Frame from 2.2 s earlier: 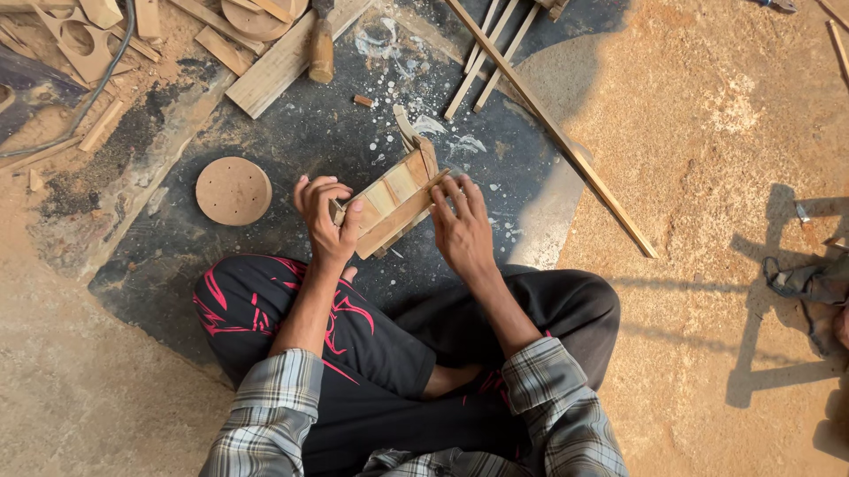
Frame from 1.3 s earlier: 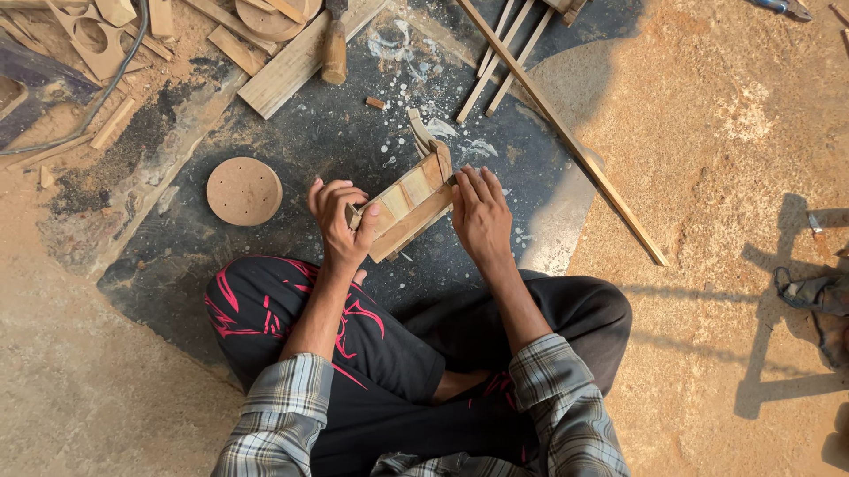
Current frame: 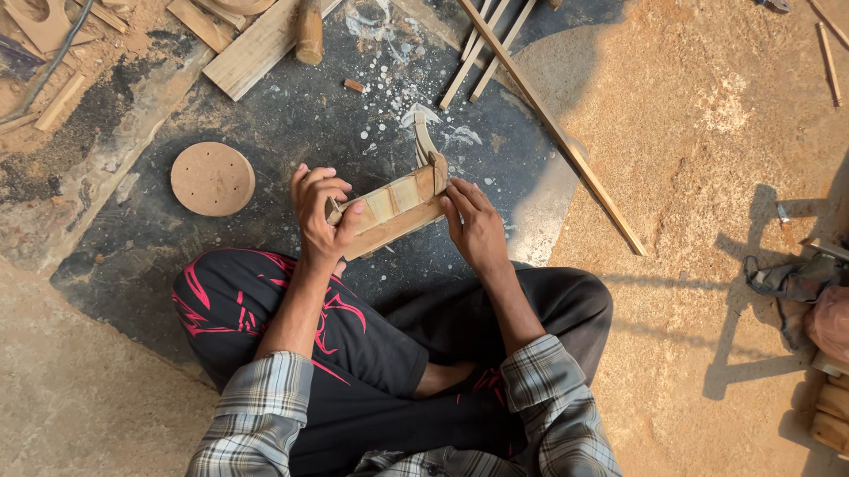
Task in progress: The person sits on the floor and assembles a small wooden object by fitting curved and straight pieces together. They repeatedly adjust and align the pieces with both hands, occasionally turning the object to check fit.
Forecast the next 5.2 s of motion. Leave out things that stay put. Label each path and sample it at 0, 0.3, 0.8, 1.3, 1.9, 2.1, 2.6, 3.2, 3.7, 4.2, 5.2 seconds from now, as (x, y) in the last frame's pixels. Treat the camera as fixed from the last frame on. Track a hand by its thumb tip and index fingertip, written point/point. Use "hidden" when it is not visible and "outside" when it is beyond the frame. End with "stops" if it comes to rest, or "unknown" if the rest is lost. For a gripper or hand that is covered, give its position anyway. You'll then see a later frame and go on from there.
small wooden cart body: (391, 209) (387, 237) (413, 252) (413, 215) (401, 225) (399, 228) (401, 235) (407, 233) (426, 234) (409, 226) (399, 222)
small folded piece of sandpaper: (444, 189) (445, 216) (458, 238) (457, 202) (451, 214) hidden hidden hidden (483, 222) (434, 228) (507, 218)
left hand: (362, 200)/(343, 198) (358, 226)/(340, 219) (411, 230)/(387, 210) (421, 195)/(393, 203) (411, 207)/(384, 212) (412, 208)/(385, 212) (413, 214)/(386, 220) (420, 211)/(392, 219) (434, 212)/(404, 221) (423, 202)/(394, 211) (413, 203)/(385, 211)
right hand: (443, 195)/(446, 182) (447, 217)/(448, 209) (459, 245)/(460, 235) (462, 207)/(463, 202) (455, 218)/(455, 212) (454, 223)/(455, 216) (458, 226)/(456, 220) (468, 238)/(464, 227) (492, 227)/(488, 215) (431, 250)/(424, 232) (375, 274)/(369, 259)

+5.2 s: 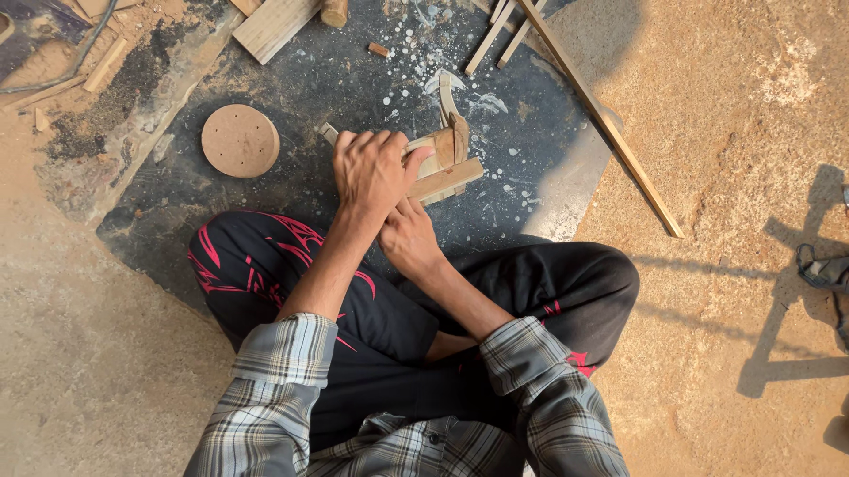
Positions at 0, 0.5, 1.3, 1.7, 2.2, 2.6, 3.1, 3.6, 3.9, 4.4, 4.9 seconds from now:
small wooden cart body: (413, 170) (427, 187) (476, 204) (484, 190) (458, 194) (430, 186) (430, 189) (433, 188) (430, 189) (427, 195) (429, 200)
small folded piece of sandpaper: (537, 171) (573, 169) (555, 218) (568, 193) (491, 178) (436, 177) (431, 193) (424, 196) (436, 173) (422, 196) (415, 221)
left hand: (429, 147)/(397, 156) (437, 159)/(404, 168) (467, 187)/(441, 183) (438, 157)/(417, 169) (420, 168)/(408, 174) (388, 157)/(380, 170) (389, 158)/(380, 174) (390, 164)/(381, 180) (390, 162)/(381, 176) (386, 171)/(376, 189) (386, 175)/(376, 187)
right hand: (386, 229)/(380, 213) (581, 164)/(575, 156) (560, 199)/(560, 186) (571, 187)/(571, 178) (500, 186)/(499, 175) (448, 202)/(434, 179) (442, 212)/(429, 191) (439, 219)/(425, 194) (451, 196)/(436, 171) (442, 220)/(424, 196) (428, 250)/(412, 228)

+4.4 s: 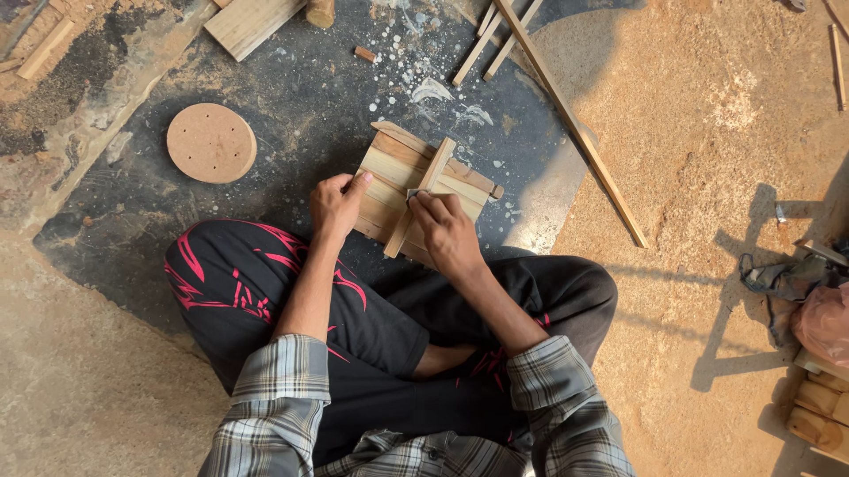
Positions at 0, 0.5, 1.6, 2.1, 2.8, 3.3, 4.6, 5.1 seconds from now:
small wooden cart body: (415, 193) (418, 199) (411, 194) (417, 190) (411, 197) (416, 199) (427, 149) (427, 110)
small folded piece of sandpaper: (413, 195) (404, 221) (414, 188) (404, 204) (467, 189) hidden (502, 159) (478, 163)
left hand: (373, 167)/(361, 186) (374, 171)/(361, 184) (368, 165)/(355, 185) (371, 163)/(359, 178) (367, 165)/(354, 183) (368, 170)/(358, 182) (433, 156)/(430, 140) (461, 158)/(456, 102)
right hand: (432, 220)/(414, 195) (418, 251)/(402, 228) (421, 227)/(408, 196) (420, 233)/(403, 204) (475, 206)/(465, 185) (446, 219)/(433, 198) (510, 147)/(509, 137) (487, 151)/(489, 144)

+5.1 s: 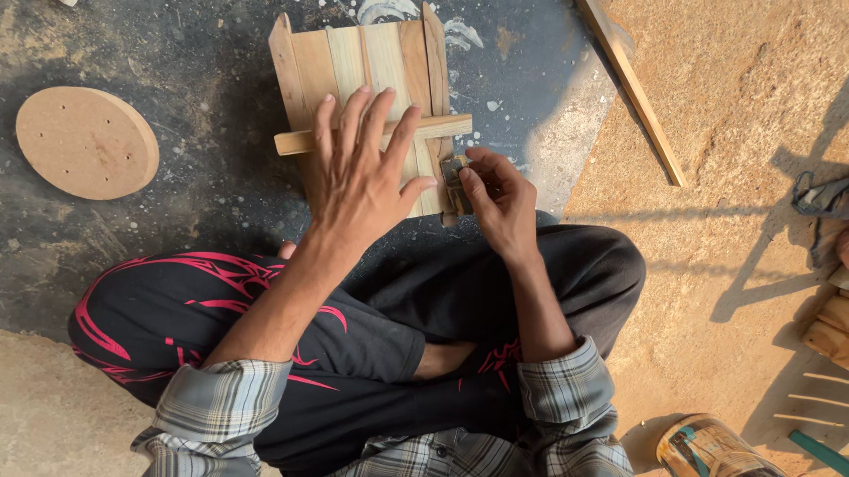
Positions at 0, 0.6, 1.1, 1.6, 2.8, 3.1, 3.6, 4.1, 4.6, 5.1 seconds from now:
small wooden cart body: (367, 126) (367, 123) (363, 126) (359, 125) (367, 121) (365, 120) (365, 113) stops
small folded piece of sandpaper: (454, 184) (452, 195) (447, 184) (520, 189) (462, 207) (463, 206) (459, 186) (461, 202) (455, 182) (455, 195)
left hand: (429, 185)/(410, 111) (437, 192)/(422, 107) (436, 199)/(419, 111) (434, 197)/(414, 109) (445, 198)/(423, 110) (445, 196)/(426, 107) (440, 190)/(428, 101) (445, 194)/(426, 103) (438, 187)/(423, 94) (438, 189)/(416, 91)
right hand: (465, 170)/(469, 151) (448, 170)/(457, 177) (449, 169)/(462, 181) (518, 169)/(519, 169) (455, 177)/(464, 188) (457, 177)/(465, 188) (462, 168)/(469, 182) (458, 170)/(466, 185) (457, 165)/(464, 179) (447, 159)/(458, 174)

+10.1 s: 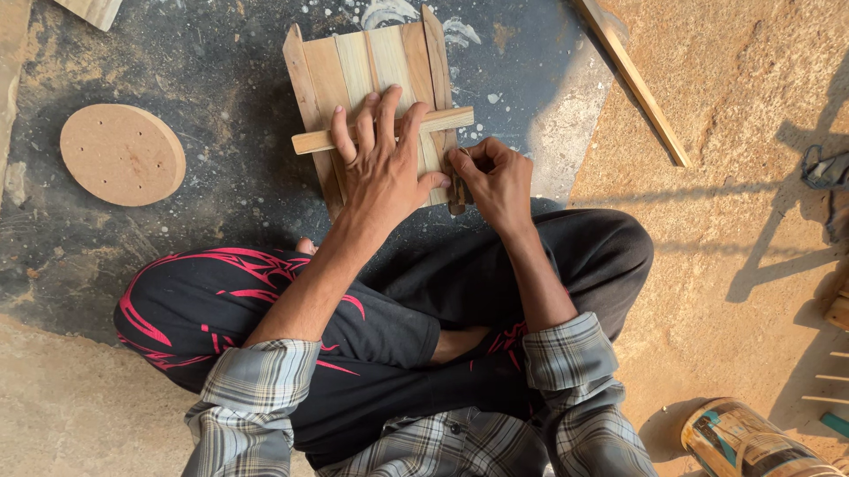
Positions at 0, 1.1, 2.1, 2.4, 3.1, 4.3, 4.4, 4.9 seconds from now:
right hand: (456, 154)/(468, 167) (455, 172)/(457, 158) (452, 167)/(449, 158) (450, 162)/(450, 153) (450, 162)/(452, 152) (449, 170)/(449, 159) stops

